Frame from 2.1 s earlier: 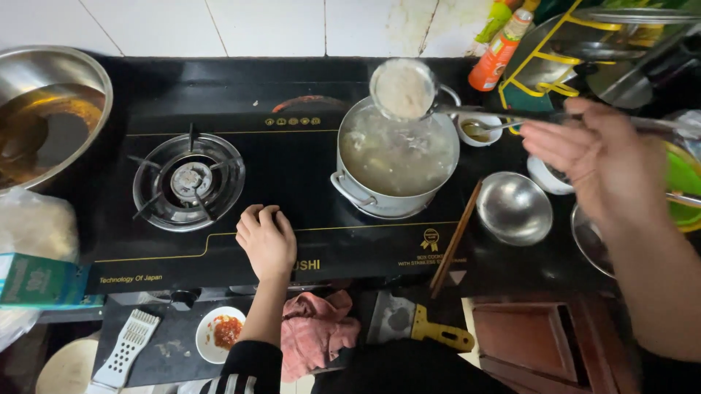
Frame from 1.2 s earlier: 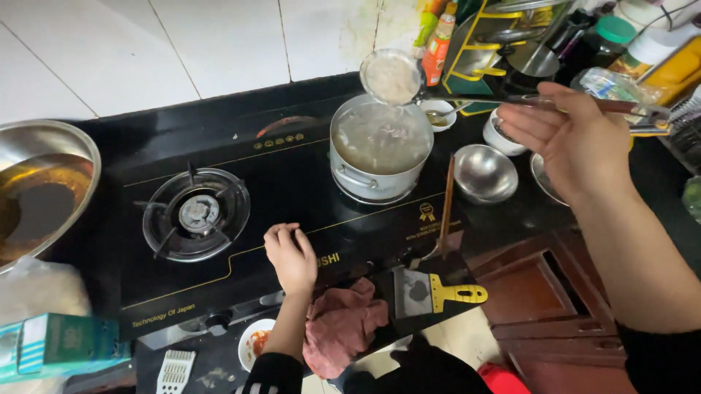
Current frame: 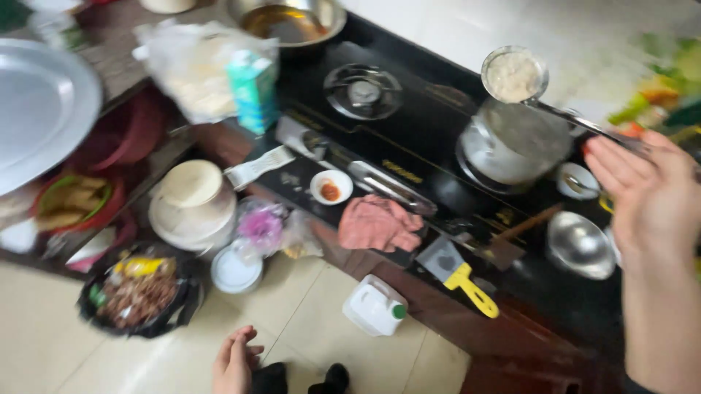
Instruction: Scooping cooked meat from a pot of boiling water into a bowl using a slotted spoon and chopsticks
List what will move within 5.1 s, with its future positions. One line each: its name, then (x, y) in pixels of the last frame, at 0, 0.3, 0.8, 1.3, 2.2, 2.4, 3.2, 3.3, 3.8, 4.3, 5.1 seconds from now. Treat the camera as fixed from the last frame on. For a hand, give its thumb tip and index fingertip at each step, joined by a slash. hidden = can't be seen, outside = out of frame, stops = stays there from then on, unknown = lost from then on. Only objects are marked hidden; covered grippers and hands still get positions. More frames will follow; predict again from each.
metal mesh skimmer: (528, 90) (265, 152) (71, 267) (81, 275) (133, 235) (302, 203) (638, 145) (643, 137) (588, 133) (573, 140) (546, 130)
left hand: (242, 336)/(252, 330) (157, 393)/(176, 381) outside outside outside/(81, 386) (174, 318)/(190, 315) (419, 153)/(421, 160) (422, 145)/(424, 145) (427, 140)/(425, 131) stops
right hand: (647, 151)/(638, 141) (395, 168)/(383, 159) (120, 289)/(117, 274) (121, 303)/(115, 286) (234, 260)/(225, 251) (398, 285)/(385, 267) outside outside outside/(694, 168) outside/(667, 165) (658, 144)/(624, 156)

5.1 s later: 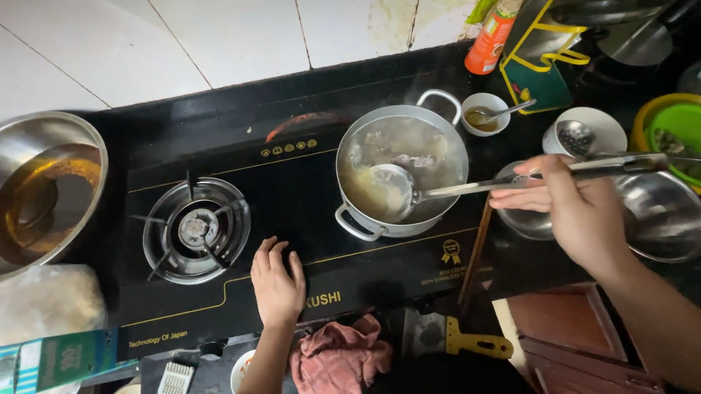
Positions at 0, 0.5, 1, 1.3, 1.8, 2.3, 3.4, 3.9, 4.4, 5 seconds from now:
metal mesh skimmer: (404, 194) (385, 172) (393, 155) (414, 152) (431, 135) (435, 118) (421, 195) (435, 177) outside outside
left hand: (293, 255)/(285, 243) (292, 254)/(284, 242) (291, 255)/(284, 244) (292, 255)/(284, 244) (292, 256)/(284, 244) (292, 256)/(284, 245) (283, 263)/(279, 250) outside outside outside
right hand: (545, 153)/(513, 174) (516, 140)/(488, 155) (531, 123)/(501, 140) (558, 122)/(523, 140) (615, 110)/(573, 135) (658, 106)/(610, 125) (572, 226)/(546, 220) (582, 195)/(556, 182) unknown

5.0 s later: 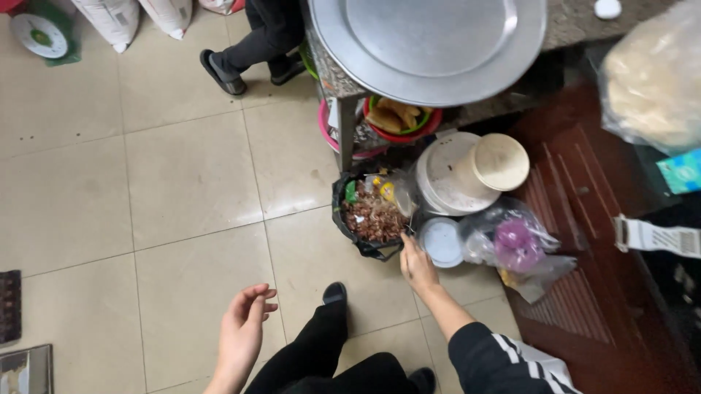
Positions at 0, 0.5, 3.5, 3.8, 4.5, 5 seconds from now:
metal mesh skimmer: (403, 200) (390, 195) hidden hidden hidden hidden
right hand: (404, 250)/(402, 232) (397, 247)/(392, 224) outside outside outside outside

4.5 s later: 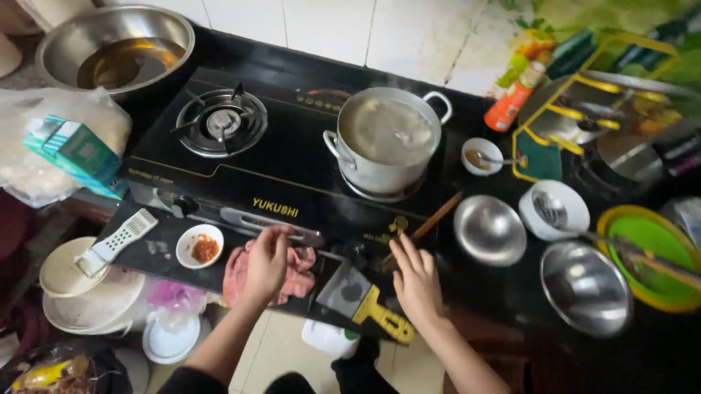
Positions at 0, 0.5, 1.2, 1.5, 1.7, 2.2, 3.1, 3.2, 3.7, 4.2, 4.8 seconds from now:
pair of wooden chopsticks: (427, 227) (511, 170) (473, 127) (453, 96) (461, 110) (441, 153) (468, 126) (449, 132) (444, 133) (464, 112) (434, 144)
left hand: (285, 235)/(291, 233) (289, 172)/(285, 162) (284, 172)/(281, 164) (284, 172)/(281, 164) (284, 171)/(281, 164) (286, 171)/(283, 169) (284, 172)/(282, 164) (284, 172)/(281, 164) (284, 172)/(281, 169) stops
right hand: (399, 276)/(393, 246) (516, 196)/(505, 196) (455, 109)/(441, 114) (440, 83)/(430, 79) (442, 98)/(434, 96) (431, 129)/(429, 124) (455, 104)/(452, 102) (440, 109)/(440, 106) (457, 106)/(459, 102) (454, 92)/(453, 79) (430, 116)/(430, 109)

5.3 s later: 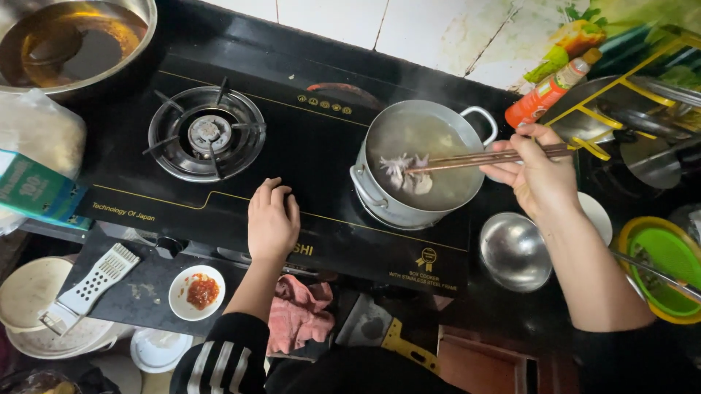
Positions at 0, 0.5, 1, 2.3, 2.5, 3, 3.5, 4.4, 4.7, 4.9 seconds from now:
pair of wooden chopsticks: (487, 159) (522, 130) (504, 162) (497, 154) (518, 150) (512, 141) (455, 152) (521, 154) (517, 132) (497, 135)
right hand: (512, 137)/(520, 132) (531, 114)/(534, 98) (501, 144)/(499, 130) (543, 140)/(557, 140) (559, 126)/(569, 121) (507, 121)/(505, 115) (459, 132)/(458, 128) (548, 131)/(550, 127) (522, 120)/(530, 95) (491, 126)/(493, 108)

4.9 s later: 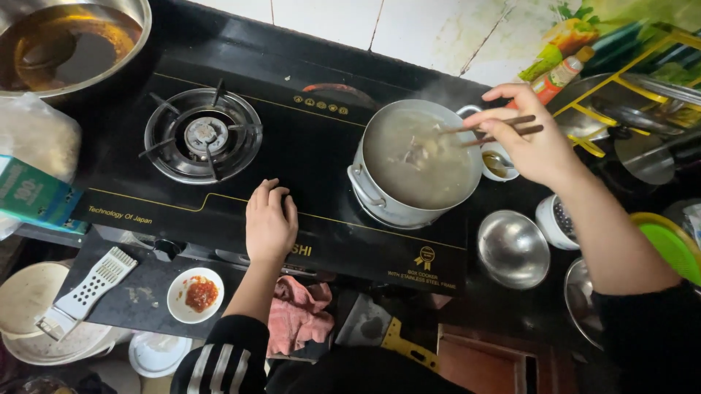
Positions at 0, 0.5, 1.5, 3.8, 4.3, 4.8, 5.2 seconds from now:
pair of wooden chopsticks: (493, 131) (484, 168) (481, 186) (456, 242) stops
large white bowl: (555, 222) (555, 222) (555, 222) (590, 204) (575, 260) (404, 340) (330, 298)
metal slotted spoon: (564, 219) (564, 219) (564, 219) (613, 249) (604, 267) (508, 327) (469, 314)
left hand: (289, 199)/(285, 191) (289, 197)/(286, 192) (291, 198)/(289, 190) (407, 335)/(410, 323) (492, 315)/(469, 272) (356, 354)/(343, 287) (287, 311)/(289, 282)
right hand: (487, 122)/(488, 104) (483, 151)/(483, 132) (513, 250)/(504, 241) (541, 223)/(576, 223) (578, 291)/(564, 271) (512, 335)/(504, 277) (581, 351)/(577, 355)

